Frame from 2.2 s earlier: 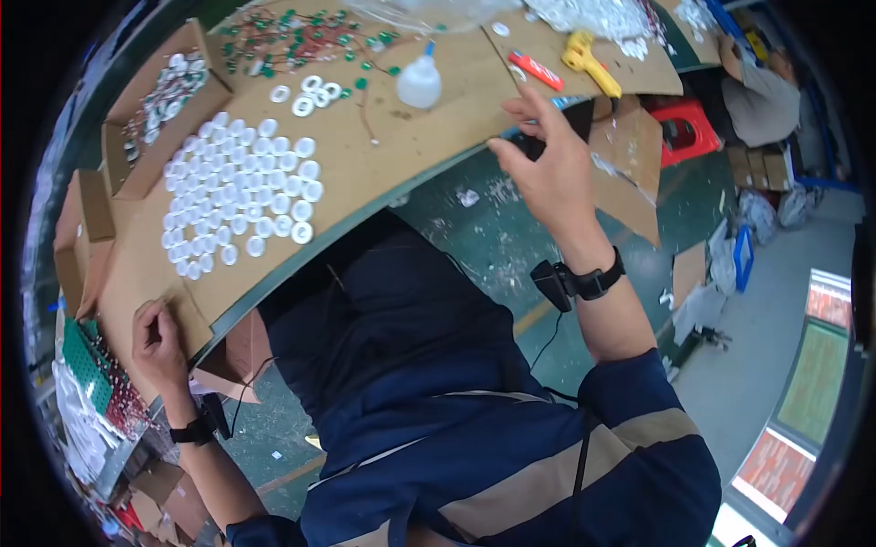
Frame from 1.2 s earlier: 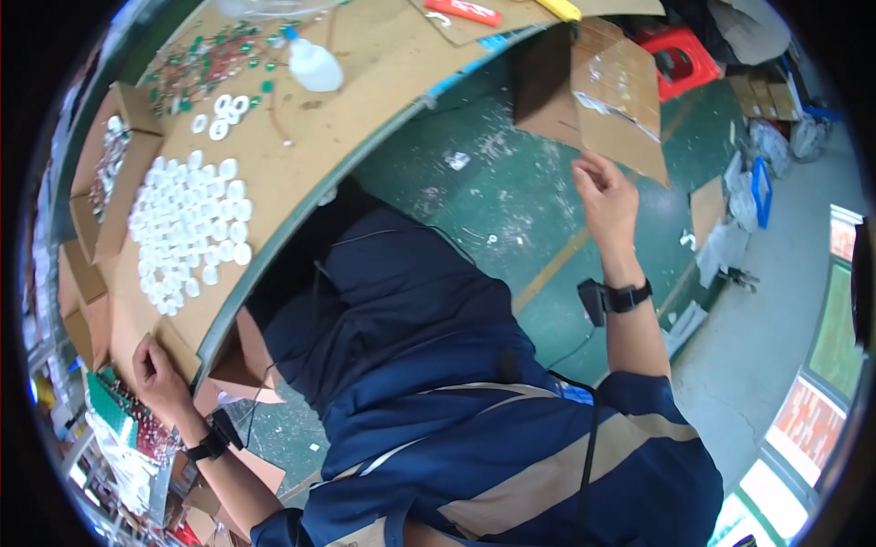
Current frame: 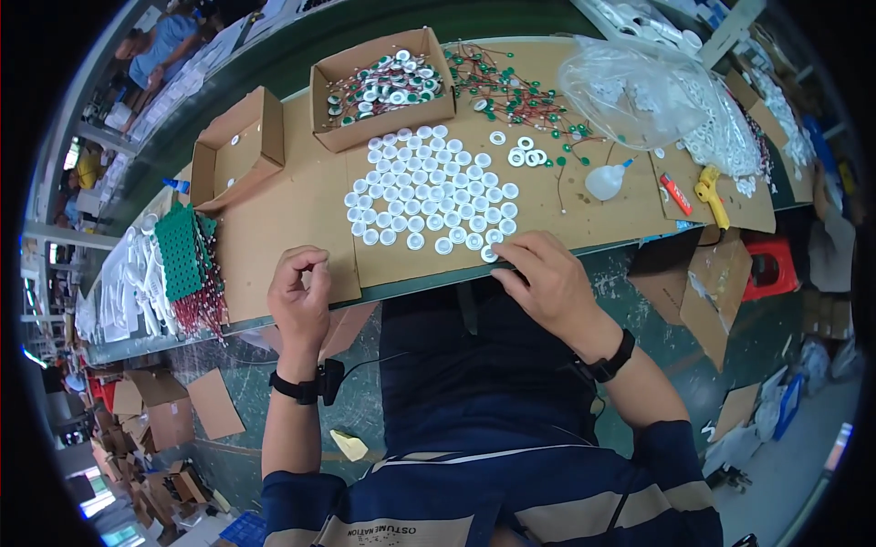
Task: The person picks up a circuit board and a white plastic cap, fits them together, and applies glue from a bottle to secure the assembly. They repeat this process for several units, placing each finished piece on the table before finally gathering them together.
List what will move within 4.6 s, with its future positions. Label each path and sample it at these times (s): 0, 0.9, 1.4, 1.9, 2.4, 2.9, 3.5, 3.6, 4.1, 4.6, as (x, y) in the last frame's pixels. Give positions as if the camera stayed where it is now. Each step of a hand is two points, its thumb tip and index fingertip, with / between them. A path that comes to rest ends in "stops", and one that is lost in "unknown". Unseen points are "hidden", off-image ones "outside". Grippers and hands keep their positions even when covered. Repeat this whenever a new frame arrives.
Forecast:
small round green circuit board with red wire: hidden (348, 264) (358, 256) (375, 265) (398, 275) (400, 279) (411, 287) (413, 288) (449, 261) (452, 263)
round white plastic cap: (489, 253) (392, 261) stops
left hand: (319, 262)/(320, 256) (339, 271)/(339, 263) (347, 266)/(348, 257) (368, 277)/(366, 268) (392, 286)/(401, 279) (394, 289)/(413, 289) (401, 298)/(418, 308) (403, 301)/(419, 309) (386, 272)/(373, 253) (393, 271)/(395, 250)
right hand: (504, 275)/(500, 253) (401, 266)/(407, 258) (405, 249)/(401, 241) (421, 273)/(415, 265) (406, 281)/(399, 272) (405, 288)/(397, 280) (415, 295)/(407, 293) (416, 295)/(409, 295) (452, 272)/(445, 262) (455, 274)/(450, 266)

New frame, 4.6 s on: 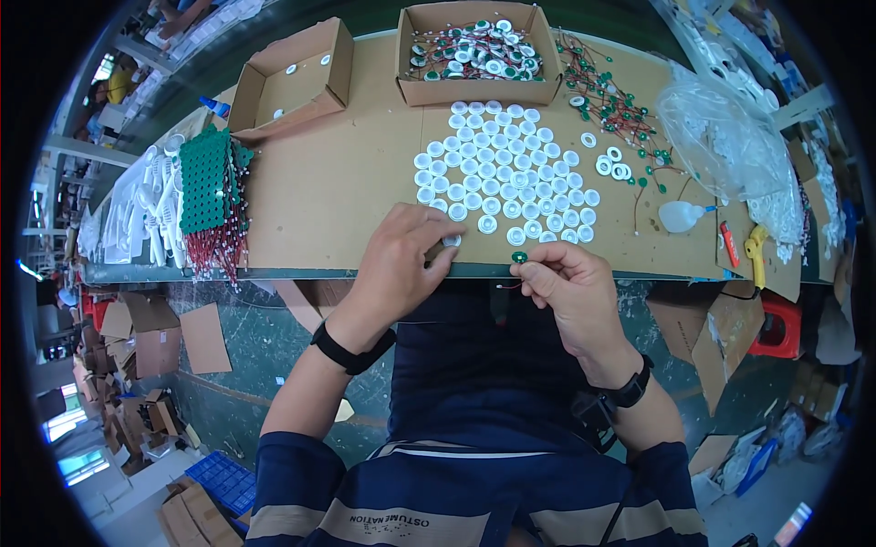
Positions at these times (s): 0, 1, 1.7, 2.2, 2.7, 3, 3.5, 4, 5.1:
small round green circuit board with red wire: (519, 257) (483, 311) (468, 306) (462, 275) (468, 269) (470, 255) (467, 239) (463, 243) hidden
left hand: (449, 249)/(457, 227) (477, 309)/(495, 307) (466, 319)/(465, 315) (434, 274)/(436, 268) (440, 274)/(441, 269) (448, 270)/(449, 263) (441, 267)/(440, 244) (455, 260)/(452, 222) (449, 252)/(462, 216)
right hand: (520, 269)/(516, 259) (482, 316)/(479, 306) (479, 317)/(471, 302) (476, 300)/(475, 270) (477, 281)/(480, 261) (482, 264)/(477, 248) (480, 247)/(472, 231) stops

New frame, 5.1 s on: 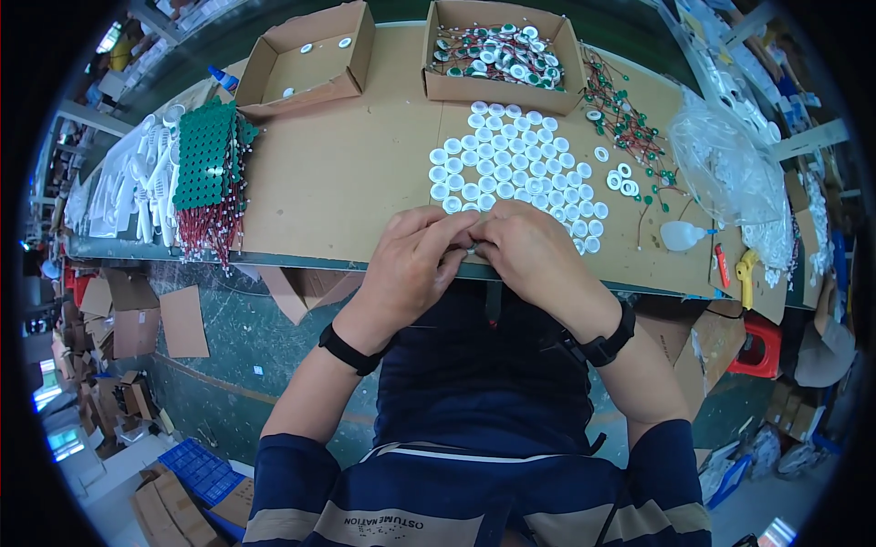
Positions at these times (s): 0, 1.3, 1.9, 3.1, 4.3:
translucent white glue bottle with blue tip: (680, 235) (680, 235) (680, 235) (563, 263) (552, 261)
left hand: (456, 251)/(475, 216) (455, 253)/(474, 225) (445, 250)/(483, 222) (441, 249)/(461, 238) (440, 247)/(462, 235)
right hand: (481, 247)/(477, 238) (519, 235)/(516, 227) (656, 277)/(667, 265) (552, 273)/(555, 244) (541, 272)/(542, 245)

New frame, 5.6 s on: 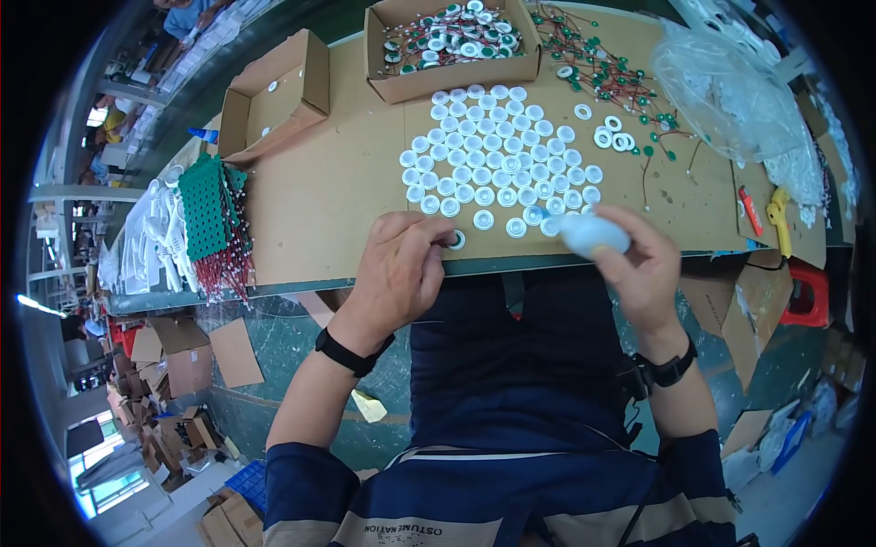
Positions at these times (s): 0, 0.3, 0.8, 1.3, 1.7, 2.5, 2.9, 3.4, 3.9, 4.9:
small round green circuit board with red wire: (454, 239) (453, 238) (451, 237) (451, 239) (438, 248) (391, 256) (342, 225) (292, 185) hidden hidden
round white plastic cap: (456, 239) (453, 238) (453, 237) (451, 239) (440, 248) (392, 256) (344, 224) (293, 185) stops
translucent white glue bottle with blue tip: (591, 234) (685, 195) (677, 189) (685, 196) stops
left hand: (429, 246)/(450, 226) (429, 247)/(449, 224) (434, 245)/(448, 225) (436, 243)/(446, 230) (422, 254)/(434, 238) (375, 260)/(384, 254) (328, 234)/(330, 226) (282, 190)/(284, 182) (279, 211)/(285, 189) (273, 190)/(284, 177)
right hand: (592, 251)/(590, 213) (670, 205)/(681, 174) (667, 202)/(688, 173) (599, 284)/(616, 247) (483, 282)/(476, 251) (484, 282)/(476, 254) (495, 279)/(484, 255) stops

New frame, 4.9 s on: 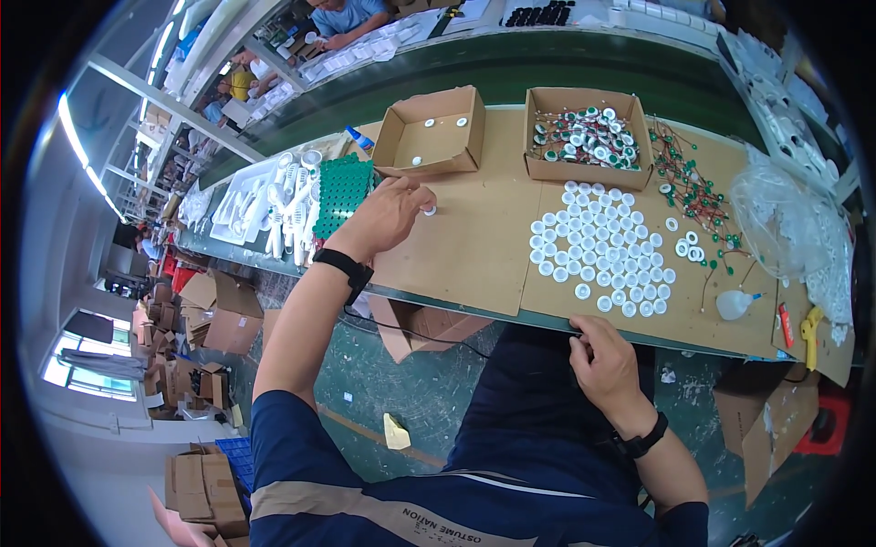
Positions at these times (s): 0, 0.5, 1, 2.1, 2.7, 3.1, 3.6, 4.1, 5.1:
small round green circuit board with red wire: hidden hidden hidden hidden (448, 262) (449, 264) (450, 266) (449, 263) (431, 238)
round white plastic cap: (430, 209) (428, 209) (429, 209) (429, 212) (448, 262) (449, 264) (450, 266) (449, 263) (431, 238)
left hand: (411, 209)/(424, 203) (413, 204)/(425, 199) (424, 198)/(428, 193) (425, 201)/(425, 200) (442, 256)/(447, 252) (444, 254)/(450, 249) (431, 238)/(441, 229) (421, 254)/(433, 244) (413, 289)/(405, 268)
right hand: (576, 341)/(575, 318) (576, 340)/(575, 318) (577, 340)/(575, 316) (486, 287)/(479, 270) (467, 272)/(464, 264) (467, 276)/(461, 267) (472, 277)/(460, 267) (471, 272)/(462, 260) (463, 281)/(453, 249)

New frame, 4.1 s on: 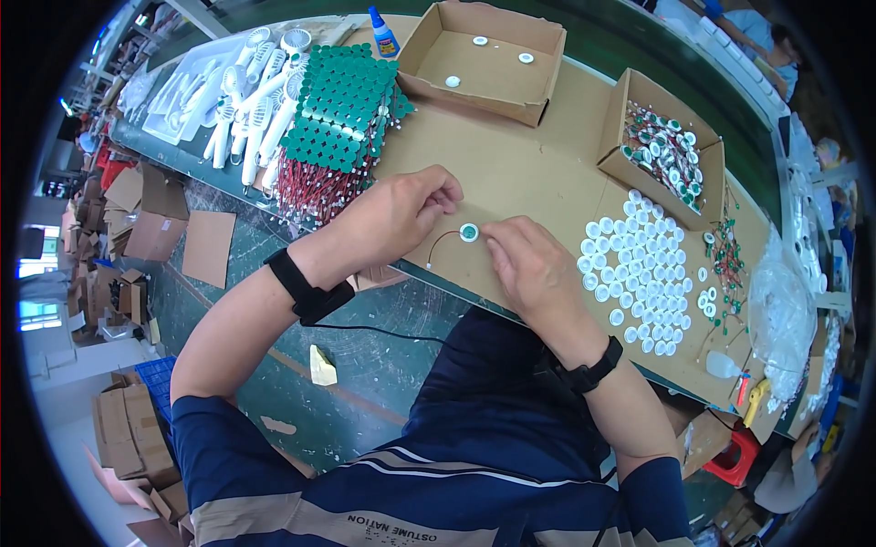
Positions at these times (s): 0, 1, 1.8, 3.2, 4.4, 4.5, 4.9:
small round green circuit board with red wire: (468, 232) (455, 195) (461, 155) (466, 142) stops
round white plastic cap: (468, 232) (455, 195) (461, 155) (466, 142) stops
left hand: (429, 208)/(447, 198) (405, 250)/(401, 220) (455, 159)/(439, 135) (477, 204)/(479, 164) (570, 309)/(584, 307) (572, 308)/(585, 307) (566, 310)/(577, 309)
right hand: (492, 251)/(487, 234) (472, 253)/(473, 213) (527, 361)/(530, 328) (607, 381)/(626, 362) (667, 347)/(673, 340) (678, 350)/(684, 341) (694, 314)/(697, 311)

